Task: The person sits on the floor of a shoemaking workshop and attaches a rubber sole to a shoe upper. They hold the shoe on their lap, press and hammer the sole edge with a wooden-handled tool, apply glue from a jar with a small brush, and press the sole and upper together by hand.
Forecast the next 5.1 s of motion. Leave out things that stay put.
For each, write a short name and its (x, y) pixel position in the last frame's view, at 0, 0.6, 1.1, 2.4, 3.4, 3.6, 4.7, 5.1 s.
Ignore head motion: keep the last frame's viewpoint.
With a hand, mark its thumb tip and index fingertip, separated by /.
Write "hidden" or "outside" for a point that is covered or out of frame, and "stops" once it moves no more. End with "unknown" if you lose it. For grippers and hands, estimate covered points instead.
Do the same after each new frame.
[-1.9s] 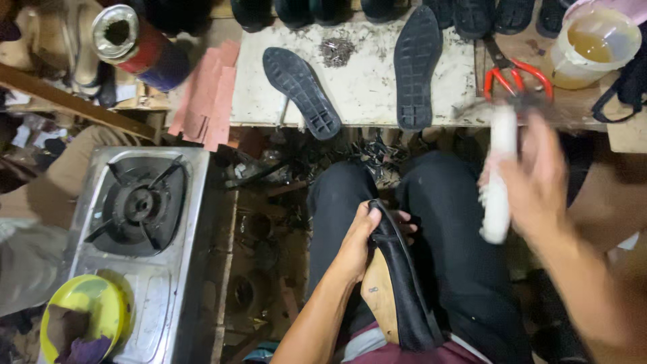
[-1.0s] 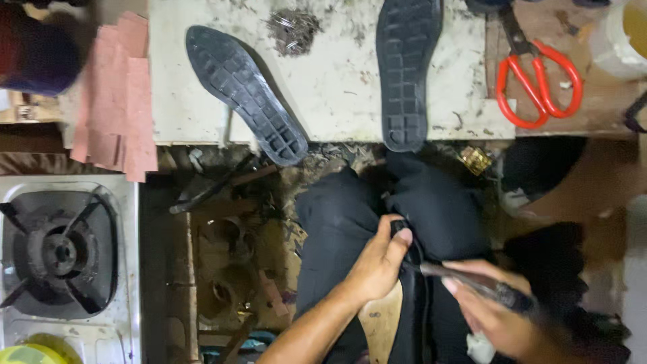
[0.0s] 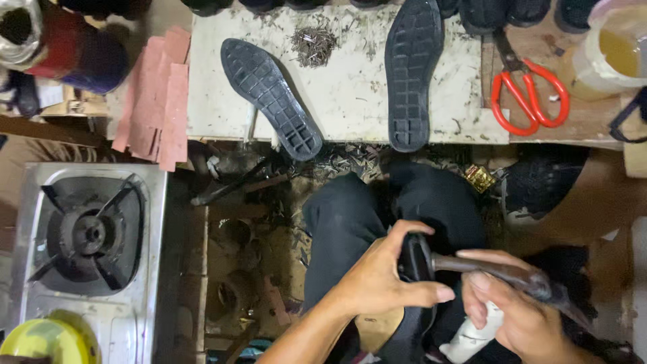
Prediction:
black shoe on wooden last: (406, 303) outside outside (394, 263) (400, 275) (401, 276) (416, 312) (422, 306)
hammer with white-wrapped handle: (490, 296) outside outside outside (475, 314) (474, 307) (511, 305) (506, 291)
left hand: (444, 302)/(425, 238) outside outside (390, 281)/(403, 265) (397, 300)/(411, 276) (397, 301)/(411, 277) (410, 250)/(408, 239) (421, 251)/(413, 242)
right hand: (476, 287)/(461, 266) outside/(505, 363) outside outside/(439, 347) (448, 300)/(449, 292) (447, 292)/(446, 285) (457, 291)/(457, 271) (456, 289)/(451, 266)

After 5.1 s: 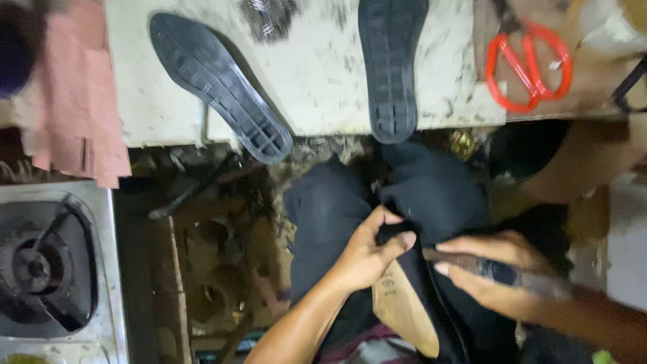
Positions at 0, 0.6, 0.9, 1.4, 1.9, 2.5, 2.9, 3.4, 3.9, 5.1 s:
black shoe on wooden last: (414, 295) (399, 299) (402, 296) (391, 290) (389, 279) (400, 309) outside outside (374, 308) (388, 277)
hammer with white-wrapped handle: (500, 275) (507, 286) (506, 261) (509, 254) (505, 255) (542, 299) (583, 350) outside outside (482, 311)
left hand: (411, 238)/(402, 228) (395, 234)/(395, 222) (405, 243)/(402, 232) (391, 238)/(389, 214) (406, 255)/(388, 231) (406, 316)/(398, 272) outside/(433, 347) outside (341, 310)/(391, 312) (381, 287)/(395, 276)
right hand: (449, 275)/(443, 252) (454, 282)/(445, 255) (455, 264)/(443, 242) (447, 256)/(443, 234) (446, 257)/(435, 234) (471, 306)/(460, 276) outside/(481, 331) outside/(479, 309) outside (451, 319)/(442, 304)

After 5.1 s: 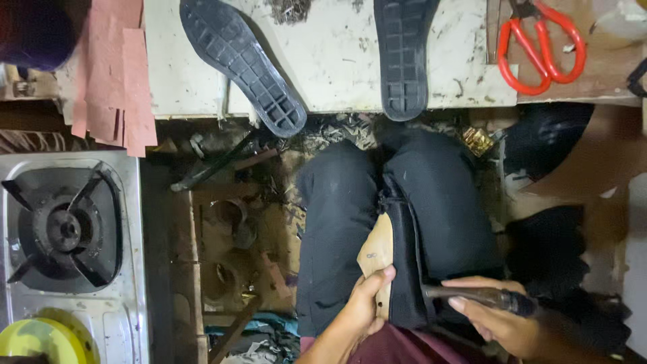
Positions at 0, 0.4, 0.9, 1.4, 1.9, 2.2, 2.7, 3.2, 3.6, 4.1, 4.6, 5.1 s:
black shoe on wooden last: (396, 263) (393, 262) (411, 256) (390, 200) (403, 187) (402, 187) (407, 189) (405, 188) (407, 190) (395, 189) (396, 181) (383, 267)
hammer with white-wrapped handle: (490, 301) (494, 327) (485, 321) (439, 278) (427, 231) (517, 286) (574, 352) (576, 307) (503, 232) (501, 203) (403, 215) (465, 31)
left hand: (389, 272)/(403, 263) (387, 266)/(407, 262) (391, 291)/(402, 256) (346, 233)/(330, 195) (349, 197)/(343, 177) (350, 199)/(343, 177) (384, 225)/(382, 156) (381, 224)/(378, 155) (381, 226)/(381, 152) (358, 226)/(334, 168) (354, 224)/(331, 162) (366, 263)/(346, 199)
right hand: (457, 307)/(449, 293) (452, 323)/(446, 301) (460, 328)/(454, 295) (439, 300)/(437, 262) (426, 256)/(433, 227) (454, 269)/(454, 256) (525, 311)/(547, 279) (480, 266)/(496, 242) (491, 244)/(493, 239) (497, 239)/(508, 207) (406, 244)/(413, 220) (470, 75)/(479, 23)

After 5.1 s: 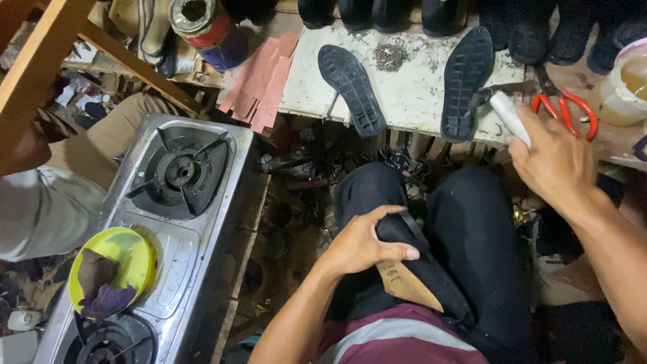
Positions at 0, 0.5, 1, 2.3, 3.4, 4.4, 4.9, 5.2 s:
black shoe on wooden last: (423, 268) (433, 270) (435, 274) (450, 283) (425, 273) (426, 265) stops
hammer with white-wrapped handle: (508, 111) (513, 131) stops
left hand: (411, 255)/(400, 210) (434, 259)/(410, 211) (435, 265)/(416, 215) (451, 268)/(446, 219) (422, 242)/(419, 213) (416, 237)/(415, 208) stops
right hand: (510, 143)/(519, 109) (445, 219)/(444, 206) (446, 255)/(441, 227) (478, 263)/(475, 249) (491, 199)/(492, 195) (527, 99)/(539, 97) (520, 104)/(539, 102) (531, 98)/(547, 77)

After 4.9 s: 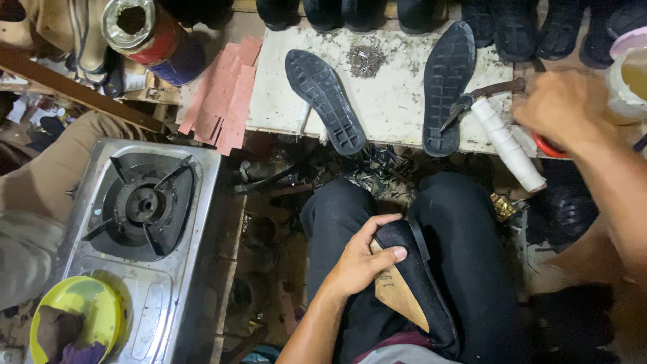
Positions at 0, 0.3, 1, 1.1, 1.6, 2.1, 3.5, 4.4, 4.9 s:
black shoe on wooden last: (414, 283) (418, 283) (418, 286) (416, 287) (418, 287) (416, 288) (416, 294) (440, 305) (435, 301)
thin metal glue applicator: hidden (525, 79) (580, 127) (635, 136) outside outside outside (521, 230) (469, 285)
left hand: (403, 254)/(401, 220) (407, 253)/(405, 220) (406, 254)/(403, 220) (405, 254)/(402, 221) (404, 254)/(402, 223) (403, 253)/(401, 222) (403, 262)/(395, 226) (421, 270)/(411, 236) (422, 268)/(411, 235)
right hand: (506, 99)/(526, 95) (517, 92)/(534, 68) (587, 127)/(597, 104) (640, 117)/(643, 99) outside outside outside (563, 237)/(545, 235) (466, 290)/(476, 277)

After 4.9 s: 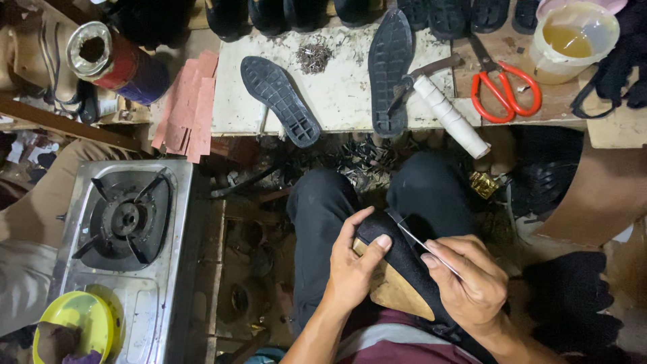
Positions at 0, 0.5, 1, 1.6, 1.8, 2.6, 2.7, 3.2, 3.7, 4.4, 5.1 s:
black shoe on wooden last: (402, 271) (400, 269) (400, 270) (399, 269) (400, 271) (406, 269) (405, 270) (407, 241) (401, 230) (398, 230) (391, 226)
thin metal glue applicator: (427, 249) (419, 255) (413, 250) (415, 253) (420, 257) (415, 233) (411, 229) (454, 209) (596, 38) (621, 42) (416, 205)
left hand: (385, 240)/(376, 212) (384, 239)/(375, 211) (382, 234)/(374, 210) (381, 232)/(373, 210) (382, 232)/(374, 210) (390, 231)/(381, 207) (390, 231)/(381, 207) (376, 208)/(363, 183) (369, 201)/(356, 177) stops
right hand: (426, 255)/(431, 240) (418, 258)/(422, 246) (421, 272)/(423, 253) (426, 282)/(423, 258) (433, 280)/(430, 260) (429, 265)/(427, 244) (425, 261)/(423, 239) (477, 238)/(475, 216) (599, 48)/(603, 43) (637, 34)/(633, 39) (435, 225)/(431, 206)

